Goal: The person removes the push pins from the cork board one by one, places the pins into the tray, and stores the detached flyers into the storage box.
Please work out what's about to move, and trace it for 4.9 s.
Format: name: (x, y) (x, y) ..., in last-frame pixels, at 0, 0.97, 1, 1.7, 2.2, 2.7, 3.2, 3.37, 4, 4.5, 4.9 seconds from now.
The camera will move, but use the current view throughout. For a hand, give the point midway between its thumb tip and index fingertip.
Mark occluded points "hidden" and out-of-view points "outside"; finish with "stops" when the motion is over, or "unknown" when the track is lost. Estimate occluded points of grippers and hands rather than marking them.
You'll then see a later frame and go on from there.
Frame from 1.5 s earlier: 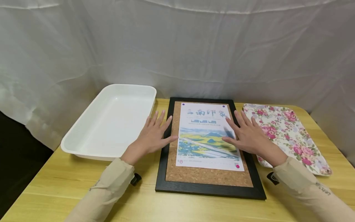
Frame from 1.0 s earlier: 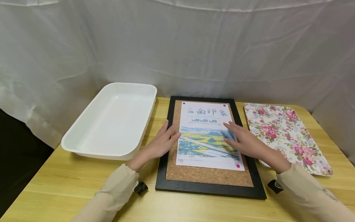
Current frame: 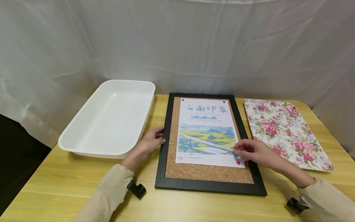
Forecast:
bright pink push pin: (238, 163) (238, 163) (238, 163) (238, 163) (238, 164) (239, 164) (237, 164) (237, 163) (237, 163) (235, 158) (233, 153)
right hand: (236, 151) (240, 161) (240, 162) (238, 164) (238, 165) (238, 165) (238, 165) (237, 164) (237, 163) (236, 157) (234, 152)

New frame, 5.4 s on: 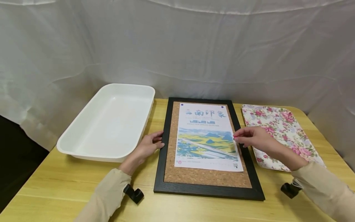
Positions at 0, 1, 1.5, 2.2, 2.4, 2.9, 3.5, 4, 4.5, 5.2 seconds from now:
bright pink push pin: (234, 138) (242, 117) (246, 113) (253, 113) (254, 112) (256, 115) (256, 117) (255, 118) hidden hidden
right hand: (235, 138) (243, 117) (247, 112) (253, 112) (255, 112) (257, 115) (256, 116) (255, 116) (256, 116) (259, 111)

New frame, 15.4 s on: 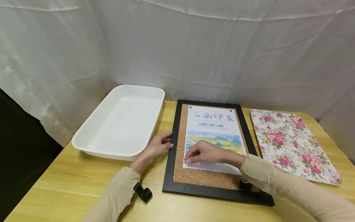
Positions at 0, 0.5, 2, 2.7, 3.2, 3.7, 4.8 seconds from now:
pale pink push pin: (186, 161) (189, 150) (228, 121) (248, 114) (263, 113) (273, 119) (269, 122)
right hand: (187, 161) (191, 151) (230, 122) (248, 114) (262, 112) (273, 119) (270, 122)

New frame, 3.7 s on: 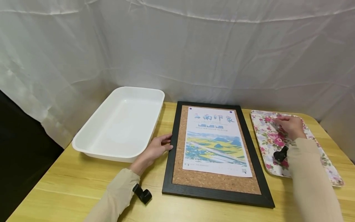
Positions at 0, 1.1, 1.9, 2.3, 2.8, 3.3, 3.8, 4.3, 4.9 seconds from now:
right hand: (273, 120) (271, 123) (272, 115) (255, 107) (239, 108) (235, 108) (233, 109) (233, 110) (231, 112)

